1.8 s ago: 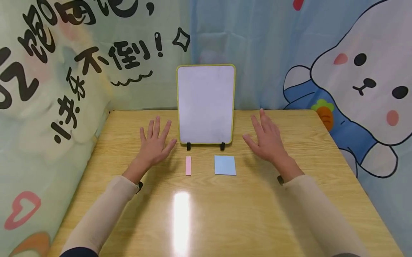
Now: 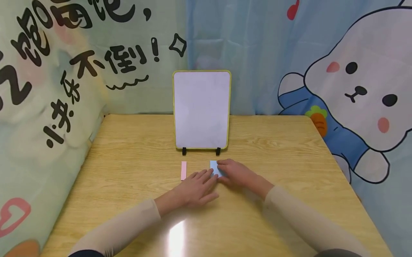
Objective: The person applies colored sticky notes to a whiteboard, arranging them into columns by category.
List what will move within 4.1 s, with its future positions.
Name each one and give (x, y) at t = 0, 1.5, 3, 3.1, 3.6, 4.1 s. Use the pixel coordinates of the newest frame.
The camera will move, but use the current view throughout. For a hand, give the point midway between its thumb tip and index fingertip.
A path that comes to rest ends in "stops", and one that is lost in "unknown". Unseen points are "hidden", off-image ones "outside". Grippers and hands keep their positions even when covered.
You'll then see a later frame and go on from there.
blue square sticky note: (217, 168) (218, 167) (220, 162) (220, 161) (221, 158) (221, 157)
right hand: (231, 170) (234, 165) (237, 156) (237, 155) (237, 153) (238, 151)

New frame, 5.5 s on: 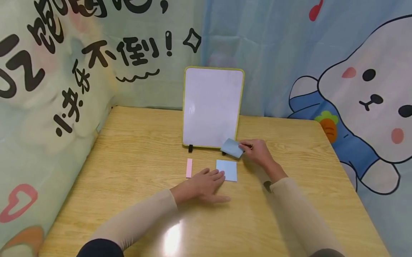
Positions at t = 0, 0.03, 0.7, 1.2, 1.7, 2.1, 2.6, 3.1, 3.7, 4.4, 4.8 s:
blue square sticky note: (232, 148) (232, 148) (231, 137) (223, 115) (215, 96) (204, 85) (195, 89) (197, 94) (198, 97) stops
right hand: (250, 143) (250, 143) (249, 134) (242, 115) (235, 97) (226, 88) (217, 92) (216, 101) (214, 103) (204, 102) (204, 104)

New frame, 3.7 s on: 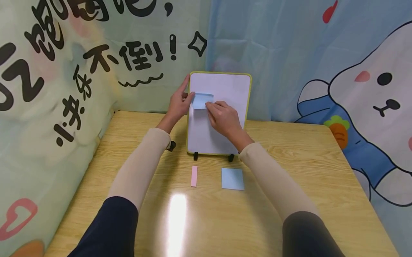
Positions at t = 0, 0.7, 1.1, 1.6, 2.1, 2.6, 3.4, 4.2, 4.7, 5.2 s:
left hand: (206, 86) (206, 86) (206, 86) (206, 86) (206, 86) (205, 86) (206, 85) (200, 102) unknown
right hand: (219, 108) (209, 107) (209, 109) unknown

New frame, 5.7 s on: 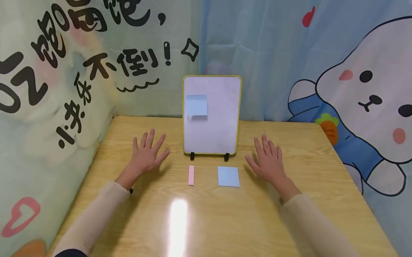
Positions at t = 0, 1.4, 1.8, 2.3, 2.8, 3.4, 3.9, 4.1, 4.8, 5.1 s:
right hand: (261, 146) (257, 149) (253, 151) (246, 159) (239, 172) (241, 176) (242, 174) (242, 173) (245, 169) (246, 166)

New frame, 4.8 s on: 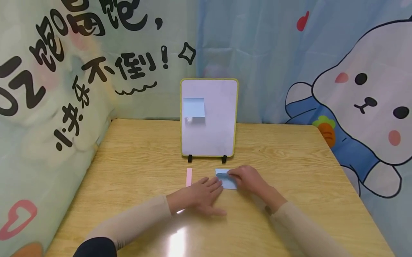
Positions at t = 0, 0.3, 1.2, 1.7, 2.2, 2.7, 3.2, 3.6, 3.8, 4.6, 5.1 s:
blue square sticky note: (225, 175) (225, 173) (227, 168) (227, 166) (228, 164) (230, 163) (231, 161) (233, 161) (234, 160) (234, 159) (233, 156)
right hand: (242, 171) (243, 168) (244, 162) (245, 160) (246, 159) (248, 157) (250, 156) stops

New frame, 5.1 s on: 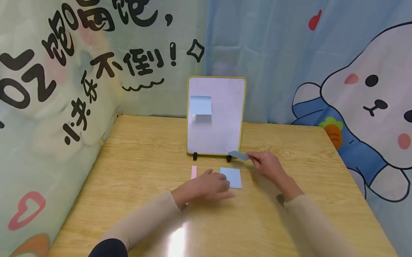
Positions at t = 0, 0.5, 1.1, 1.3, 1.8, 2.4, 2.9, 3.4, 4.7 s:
blue square sticky note: (239, 155) (233, 149) (219, 134) (215, 130) (203, 122) (200, 127) (199, 129) (199, 132) (196, 136)
left hand: (242, 187) (217, 142) (200, 114) (201, 113) (203, 114) stops
right hand: (258, 154) (253, 146) (240, 134) (236, 130) (225, 124) (221, 129) (220, 130) (219, 135) (205, 139)

